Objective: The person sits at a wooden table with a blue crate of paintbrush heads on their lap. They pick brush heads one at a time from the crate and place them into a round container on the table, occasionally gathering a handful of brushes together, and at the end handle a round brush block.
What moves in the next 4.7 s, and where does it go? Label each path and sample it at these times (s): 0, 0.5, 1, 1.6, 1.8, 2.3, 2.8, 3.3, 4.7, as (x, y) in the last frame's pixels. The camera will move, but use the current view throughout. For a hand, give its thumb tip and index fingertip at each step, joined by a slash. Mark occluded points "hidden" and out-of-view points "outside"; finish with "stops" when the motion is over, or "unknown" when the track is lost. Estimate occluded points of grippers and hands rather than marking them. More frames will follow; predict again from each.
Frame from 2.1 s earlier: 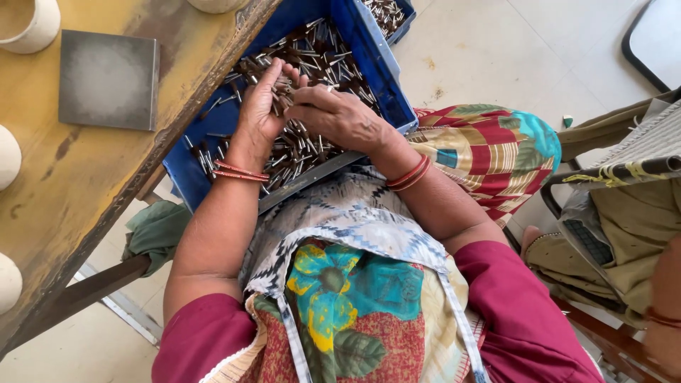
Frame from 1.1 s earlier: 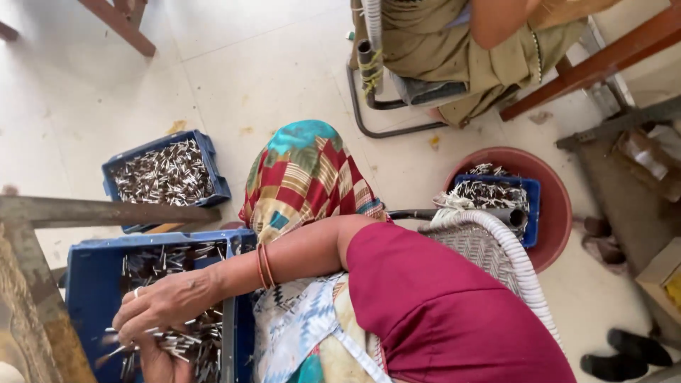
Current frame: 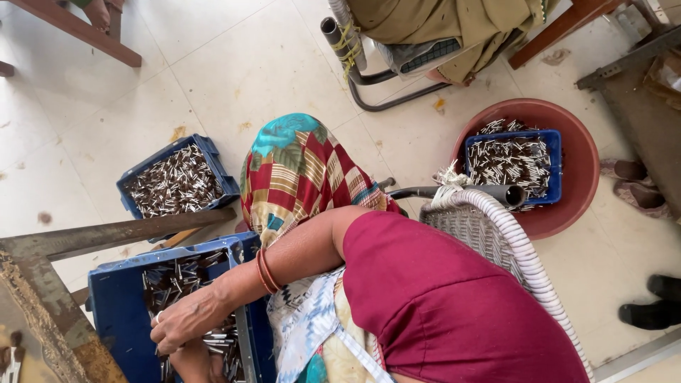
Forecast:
bundle of brown-bristled brush heads: (191, 340) (172, 360) outside (158, 367) outside (150, 376) (149, 369) (162, 363) (143, 369)
left hand: (152, 356)/(151, 333) (141, 359)/(156, 340) outside/(138, 368) (152, 357)/(159, 342) (133, 374)/(146, 350) (155, 349)/(152, 336) (130, 367)/(142, 346) (181, 331)/(170, 322) (165, 334)/(157, 336)
right hand: (179, 350)/(175, 345) (185, 365)/(166, 381) outside (137, 369)/(121, 382) outside outside (146, 374)/outside outside outside

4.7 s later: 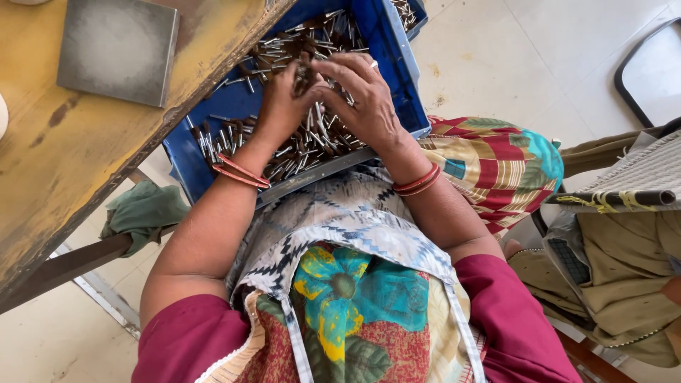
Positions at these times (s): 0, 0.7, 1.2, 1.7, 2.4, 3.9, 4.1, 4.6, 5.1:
bundle of brown-bristled brush heads: (305, 77) (304, 86) (298, 83) (314, 102) (303, 79) (313, 87) (308, 81) stops
left hand: (323, 83)/(316, 73) (317, 74)/(314, 72) (293, 57)/(307, 59) (330, 95)/(332, 82) (313, 75)/(322, 73) (325, 88)/(329, 79) (320, 91)/(323, 82) (316, 87)/(319, 71) (325, 89)/(322, 75)
right hand: (317, 90)/(316, 62) (332, 80)/(328, 72) (321, 113)/(306, 103) (301, 129)/(296, 59) (326, 87)/(325, 76) (321, 104)/(318, 74) (320, 120)/(313, 101) (326, 102)/(324, 73) (326, 108)/(319, 77)

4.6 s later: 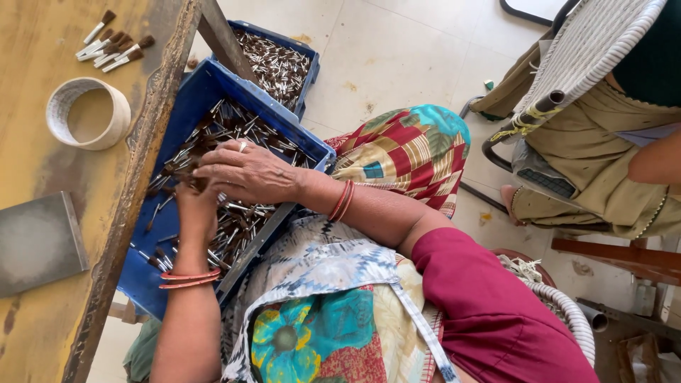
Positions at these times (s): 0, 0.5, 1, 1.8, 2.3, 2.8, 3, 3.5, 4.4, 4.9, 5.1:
bundle of brown-bristled brush heads: (198, 181) (205, 177) (209, 177) (216, 193) (213, 189) (196, 177) (198, 180) (219, 195) (204, 186) (218, 188) (216, 196)
left hand: (220, 177)/(216, 163) (229, 174)/(221, 164) (229, 174)/(218, 165) (232, 180)/(219, 157) (231, 180)/(223, 163) (217, 172)/(212, 164) (209, 171)/(206, 162) (242, 187)/(229, 161) (211, 168)/(221, 157) (240, 177)/(229, 153) (245, 187)/(239, 168)
right hand: (217, 192)/(198, 173) (227, 193)/(202, 176) (218, 188)/(207, 173) (219, 228)/(181, 170) (227, 214)/(192, 174) (226, 188)/(220, 179) (226, 187)/(222, 175) (235, 212)/(194, 175) (230, 210)/(221, 206) (229, 228)/(190, 165) (238, 215)/(194, 186)

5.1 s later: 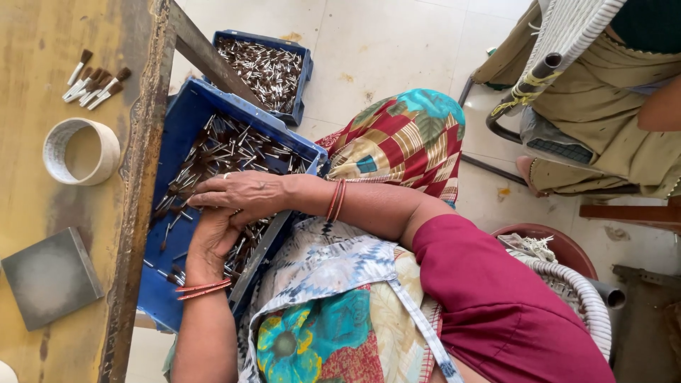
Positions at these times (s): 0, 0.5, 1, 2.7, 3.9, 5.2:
bundle of brown-bristled brush heads: (217, 206) (219, 206) (206, 198) (58, 161) stops
left hand: (241, 195)/(234, 176) (232, 194)/(227, 176) (223, 189)/(215, 180) (270, 234)/(270, 230) (234, 188)/(195, 164) (197, 180)/(216, 173)
right hand: (236, 223)/(188, 202) (233, 234)/(180, 200) (213, 221)/(180, 187) unknown

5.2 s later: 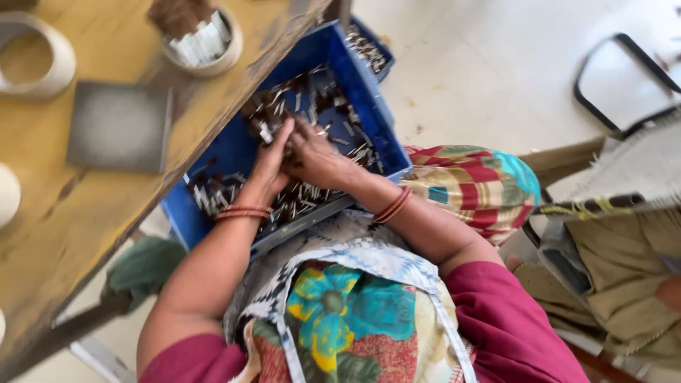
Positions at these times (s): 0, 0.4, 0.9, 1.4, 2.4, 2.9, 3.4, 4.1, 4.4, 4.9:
bundle of brown-bristled brush heads: (283, 138) (285, 125) (285, 144) (289, 137) (293, 149) (288, 134) (290, 153) (284, 143) (294, 154) (294, 148)
left hand: (289, 124)/(299, 126) (297, 132)/(296, 123) (278, 114)/(299, 119) (313, 148)/(303, 131) (292, 120)/(306, 127) (308, 140)/(305, 131) (291, 122)/(296, 114) (270, 112)/(289, 122) (309, 142)/(309, 128) (301, 136)/(300, 126)
right hand: (288, 168)/(285, 126) (292, 157)/(298, 96) (297, 133)/(293, 121) (299, 140)/(294, 133) (306, 133)/(299, 125) (299, 143)/(286, 140) (283, 168)/(271, 119) (288, 156)/(282, 141) (285, 175)/(276, 118) (317, 155)/(306, 127)

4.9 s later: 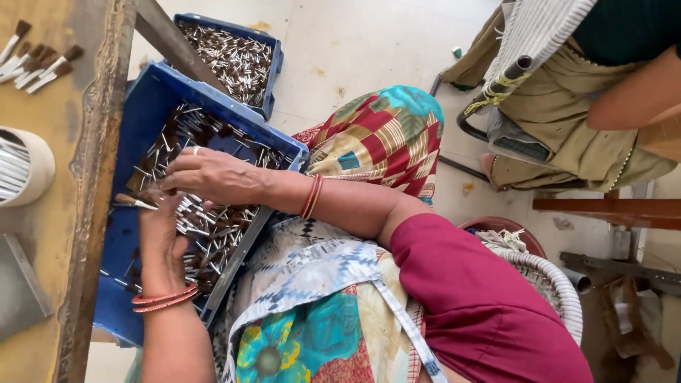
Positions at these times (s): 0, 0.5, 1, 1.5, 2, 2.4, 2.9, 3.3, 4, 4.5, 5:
bundle of brown-bristled brush heads: (176, 206) (170, 207) (187, 204) (187, 205) (181, 203) (176, 198) (156, 192) (171, 201) (170, 195) (186, 207) (177, 206)
left hand: (180, 189)/(176, 179) (157, 180)/(171, 171) (178, 186)/(192, 174) (184, 188)/(192, 177) (205, 195)/(195, 175) (201, 194)/(191, 179) (155, 182)/(164, 172) (175, 184)/(174, 171) (154, 182)/(168, 174) (184, 190)/(178, 170) (193, 193)/(184, 180)
right hand: (196, 202)/(162, 186) (186, 207)/(180, 202) (191, 184)/(181, 178) (204, 196)/(166, 184) (205, 224)/(157, 199) (202, 207)/(171, 194) (193, 209)/(167, 194) (198, 224)/(144, 193) (193, 211)/(173, 204) (194, 242)/(145, 177) (183, 218)/(159, 202)

